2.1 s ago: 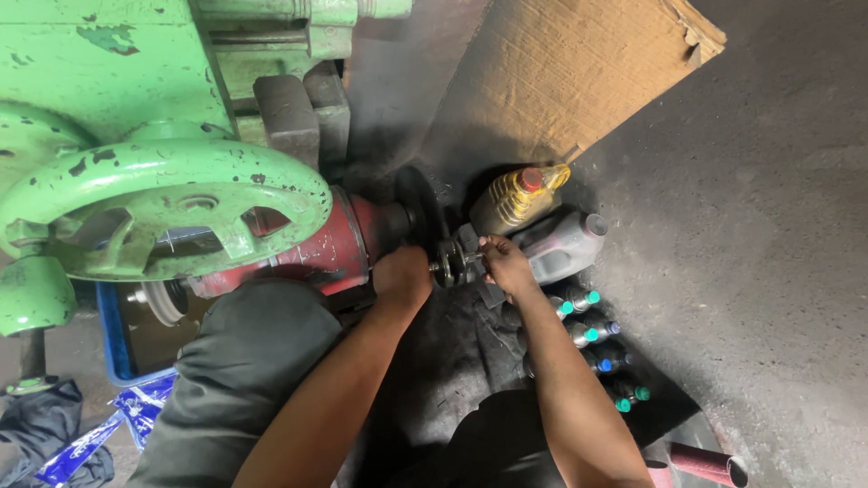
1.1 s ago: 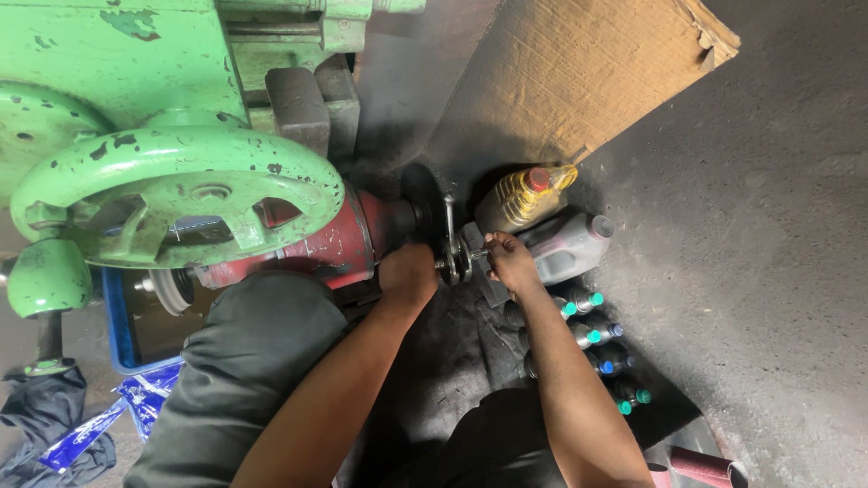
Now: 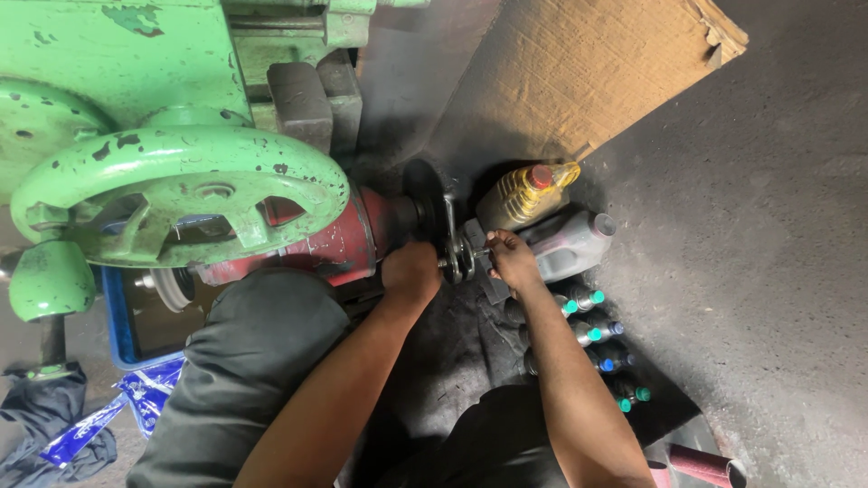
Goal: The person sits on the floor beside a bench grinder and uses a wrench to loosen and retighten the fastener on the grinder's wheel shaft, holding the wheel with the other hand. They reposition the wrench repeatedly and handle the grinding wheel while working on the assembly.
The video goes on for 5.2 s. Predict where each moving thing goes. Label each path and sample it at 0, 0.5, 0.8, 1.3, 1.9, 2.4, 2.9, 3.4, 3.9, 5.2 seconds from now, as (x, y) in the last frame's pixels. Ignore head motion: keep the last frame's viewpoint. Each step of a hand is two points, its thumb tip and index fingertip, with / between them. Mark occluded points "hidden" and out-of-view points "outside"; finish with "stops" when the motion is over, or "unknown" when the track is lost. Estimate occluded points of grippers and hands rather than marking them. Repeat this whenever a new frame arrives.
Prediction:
small steel crankshaft with connecting rod: (458, 259) (464, 264) (460, 282) (453, 274) (457, 266) (458, 267) (459, 268) (460, 277) (456, 262) (453, 268)
left hand: (431, 269)/(428, 267) (437, 278)/(431, 271) (436, 296)/(430, 287) (431, 292)/(424, 283) (432, 278)/(427, 277) (433, 281)/(427, 279) (433, 279)/(427, 278) (441, 297)/(434, 283) (433, 278)/(423, 270) (431, 284)/(421, 276)
right hand: (489, 233)/(485, 246) (496, 254)/(493, 258) (497, 274)/(493, 274) (489, 272)/(485, 265) (489, 249)/(486, 254) (490, 250)/(485, 255) (490, 250)/(485, 255) (496, 255)/(498, 266) (488, 252)/(487, 254) (489, 251)/(488, 259)

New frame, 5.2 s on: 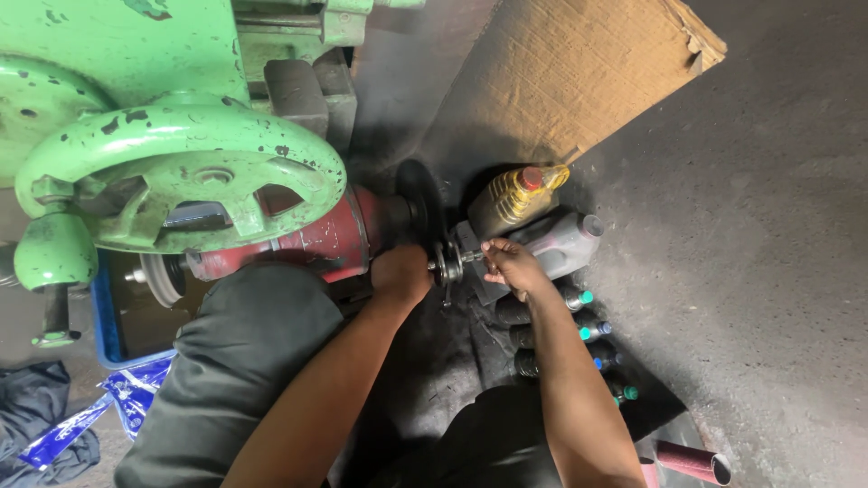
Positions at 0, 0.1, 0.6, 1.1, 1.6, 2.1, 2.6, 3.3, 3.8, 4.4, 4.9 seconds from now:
small steel crankshaft with connecting rod: (449, 262) (449, 260) (452, 254) (452, 258) (488, 221) (504, 247) (447, 268) (446, 265) (443, 274) (449, 265) (450, 252)
left hand: (427, 277)/(418, 270) (425, 273)/(418, 267) (429, 268)/(420, 263) (429, 271)/(420, 263) (477, 251)/(468, 238) (450, 215)/(432, 228) (418, 233)/(414, 240) (407, 244)/(407, 267) (407, 247)/(403, 267) (413, 237)/(412, 256) (417, 229)/(410, 249)
right hand: (483, 245)/(483, 253) (483, 236)/(479, 248) (489, 230)/(482, 240) (485, 232)/(485, 250) (516, 261)/(470, 251) (522, 252)/(499, 269) (463, 258)/(459, 275) (471, 226)/(461, 244) (465, 233)/(456, 259) (479, 228)/(463, 248) (491, 219)/(472, 235)

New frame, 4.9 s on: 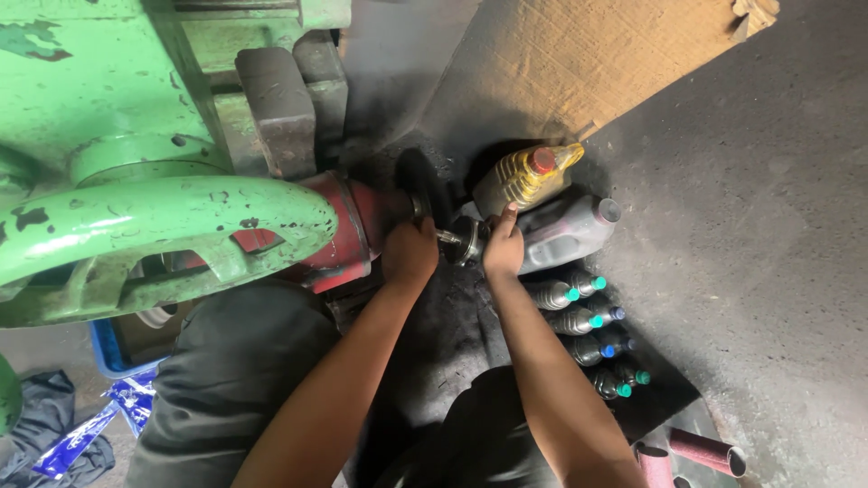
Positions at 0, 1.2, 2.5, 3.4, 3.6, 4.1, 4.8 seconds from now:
small steel crankshaft with connecting rod: (467, 241) (470, 224) (495, 259) (458, 265) stops
left hand: (429, 218)/(421, 239) (433, 201)/(432, 221) (478, 240)/(457, 258) (424, 241)/(419, 263) stops
right hand: (514, 204)/(490, 219) (521, 189)/(503, 200) (527, 217)/(516, 228) (486, 228)/(484, 247) (481, 225)/(483, 246) (477, 224)/(465, 258) (479, 224)/(460, 258)

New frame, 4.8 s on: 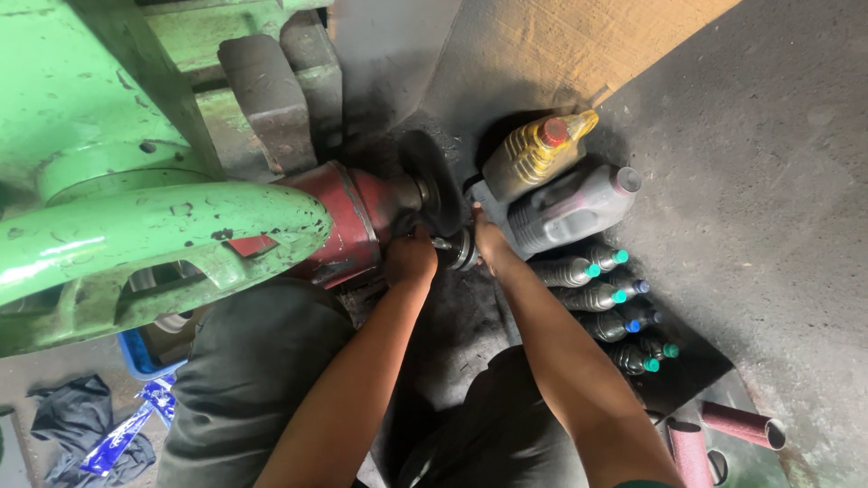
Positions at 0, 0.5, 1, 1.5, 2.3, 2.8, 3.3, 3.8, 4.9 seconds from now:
small steel crankshaft with connecting rod: (458, 248) (460, 241) (464, 234) (468, 222) (471, 206) (471, 203) (467, 221) (475, 235) (462, 246)
left hand: (422, 225)/(422, 245) (422, 219)/(419, 237) (425, 212)/(425, 229) (433, 212)/(433, 222) (435, 189)/(445, 214) (440, 200)/(437, 184) (431, 216)/(426, 217) (439, 219)/(435, 233) (421, 225)/(421, 247)
right hand: (480, 202)/(463, 238) (487, 195)/(487, 223) (500, 196)/(493, 216) (506, 197)/(491, 213) (515, 184)/(498, 187) (516, 179)/(501, 190) (504, 173)/(498, 201) (490, 183)/(488, 196) (486, 200)/(480, 212)

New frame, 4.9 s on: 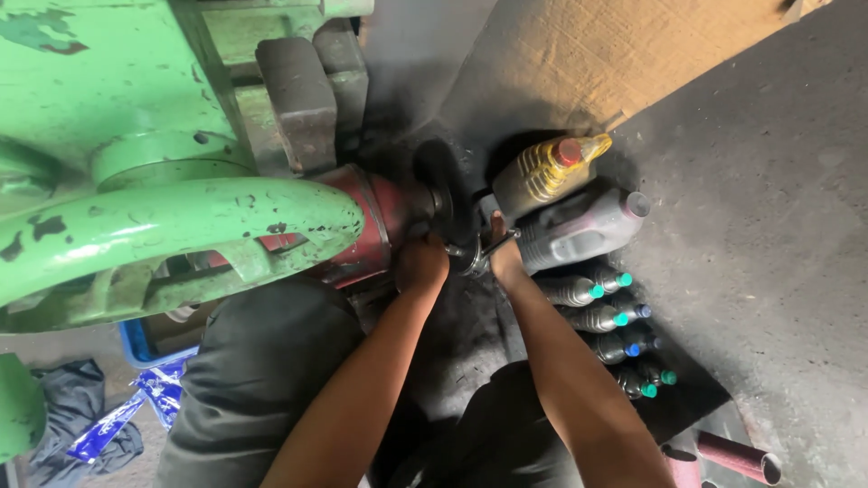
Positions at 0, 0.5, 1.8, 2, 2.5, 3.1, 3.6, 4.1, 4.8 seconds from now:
small steel crankshaft with connecting rod: (471, 255) (468, 254) (485, 223) (479, 235) (486, 249) (465, 247) (470, 239) (481, 265) (467, 245)
left hand: (433, 231)/(430, 253) (432, 230)/(428, 248) (445, 205)/(440, 221) (451, 212)/(447, 230) (457, 221)/(446, 238) (425, 216)/(425, 233) (442, 209)/(429, 226) (439, 265)/(433, 254) (441, 262)/(430, 249)
right hand: (497, 212)/(489, 224) (497, 208)/(488, 228) (533, 189)/(504, 204) (521, 190)/(512, 200) (514, 219)/(517, 226) (497, 209)/(491, 221) (502, 201)/(491, 223) (500, 226)/(506, 268) (510, 242)/(508, 250)

